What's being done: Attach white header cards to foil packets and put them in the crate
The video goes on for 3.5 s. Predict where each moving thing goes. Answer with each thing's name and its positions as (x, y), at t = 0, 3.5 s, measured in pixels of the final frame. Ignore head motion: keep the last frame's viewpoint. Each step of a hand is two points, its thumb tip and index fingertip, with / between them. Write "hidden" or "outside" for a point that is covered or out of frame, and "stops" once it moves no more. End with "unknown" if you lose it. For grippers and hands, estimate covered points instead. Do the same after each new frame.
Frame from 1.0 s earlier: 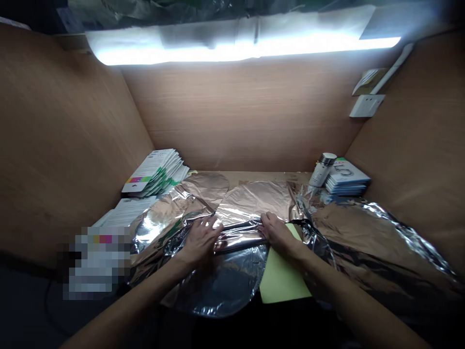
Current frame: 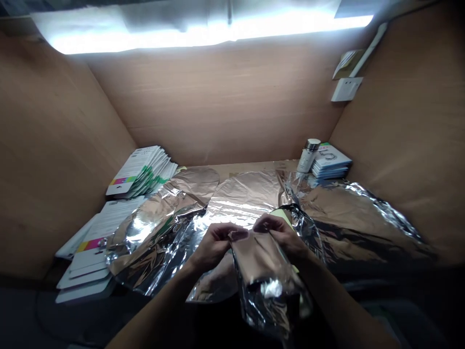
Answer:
silver foil balloon: (263, 271) (278, 295)
right hand: (257, 231)/(254, 231) (271, 280)/(252, 269)

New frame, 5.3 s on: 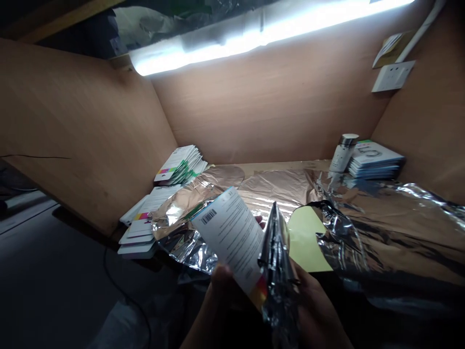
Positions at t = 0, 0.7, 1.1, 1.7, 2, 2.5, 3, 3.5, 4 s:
silver foil balloon: (278, 267) (273, 282) (264, 261) hidden hidden hidden hidden hidden hidden
white card sleeve with rainbow stripe: (232, 240) (244, 234) (243, 237) (262, 241) (257, 247) (260, 242) (259, 239) (251, 229) (255, 228)
left hand: (225, 271)/(251, 251) (222, 231)/(249, 212) (225, 226)/(258, 215) (265, 252)/(271, 235) (264, 299)/(261, 254) (252, 258)/(252, 271) (251, 252)/(256, 242) (247, 246)/(252, 232) (247, 245)/(253, 232)
right hand: (282, 256)/(267, 258) (277, 246)/(285, 253) (271, 274)/(255, 263) (265, 301)/(258, 276) (278, 278)/(268, 264) (271, 257)/(272, 257) (289, 238)/(282, 237) (301, 235)/(293, 236) (298, 230)/(297, 232)

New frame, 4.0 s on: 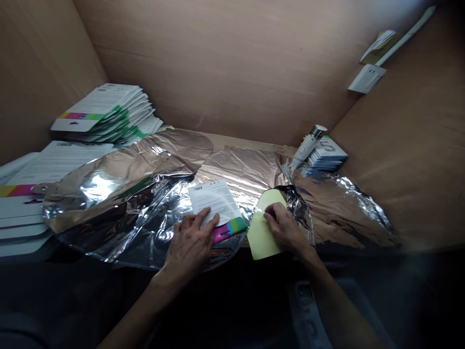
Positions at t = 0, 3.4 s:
white card sleeve with rainbow stripe: (217, 208) (332, 147)
right hand: (267, 214)/(266, 217) (363, 172)/(362, 172)

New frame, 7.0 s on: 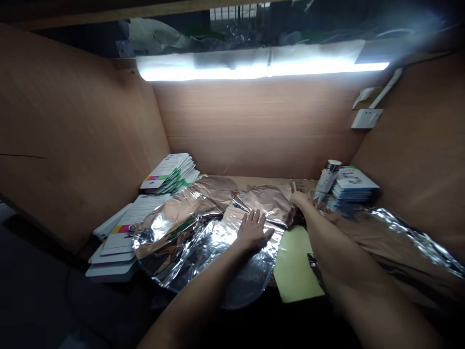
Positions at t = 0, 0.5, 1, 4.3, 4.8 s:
silver foil balloon: (260, 211) (266, 216) (272, 217) (283, 258) (277, 265)
left hand: (275, 229)/(268, 215) (271, 222)/(266, 207) (231, 282)/(238, 269) (268, 272)/(271, 267) (252, 279)/(268, 261)

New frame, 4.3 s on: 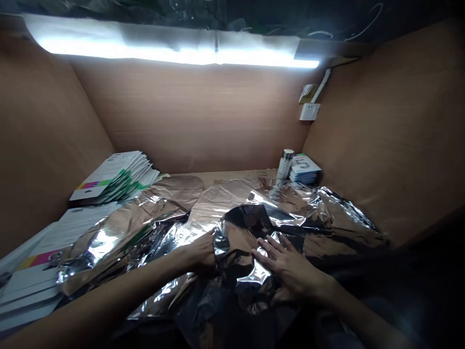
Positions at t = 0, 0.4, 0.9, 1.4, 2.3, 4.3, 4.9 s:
silver foil balloon: (246, 247) (240, 255) (255, 266) (276, 213) (271, 213) (210, 235) (216, 256)
left hand: (231, 265)/(234, 260) (216, 277)/(232, 254) (211, 252)/(238, 246) (250, 210)/(239, 220) (243, 228)/(249, 226) (183, 246)/(175, 259) (194, 297)/(206, 254)
right hand: (274, 314)/(251, 255) (280, 322)/(254, 269) (299, 285)/(284, 277) unknown

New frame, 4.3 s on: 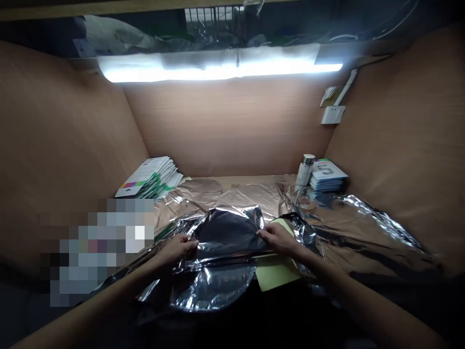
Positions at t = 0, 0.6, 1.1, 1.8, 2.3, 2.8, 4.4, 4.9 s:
silver foil balloon: (228, 236) (233, 257) (228, 257) (233, 251) (251, 261) (250, 291) hidden (233, 276)
white card sleeve with rainbow stripe: (109, 230) (109, 230) (109, 230) (109, 230) (109, 230) hidden (45, 222) (220, 268)
left hand: (204, 243)/(196, 255) (212, 293)/(224, 253) (204, 287)/(197, 299) (220, 257)/(215, 251) (247, 255)/(249, 249) (234, 257)/(241, 245) (16, 258)/(20, 263) (200, 285)/(236, 276)
right hand: (260, 232)/(264, 244) (254, 272)/(250, 253) (257, 251)/(254, 255) (255, 229)/(255, 227) (259, 256)/(251, 243) (266, 254)/(264, 266) unknown

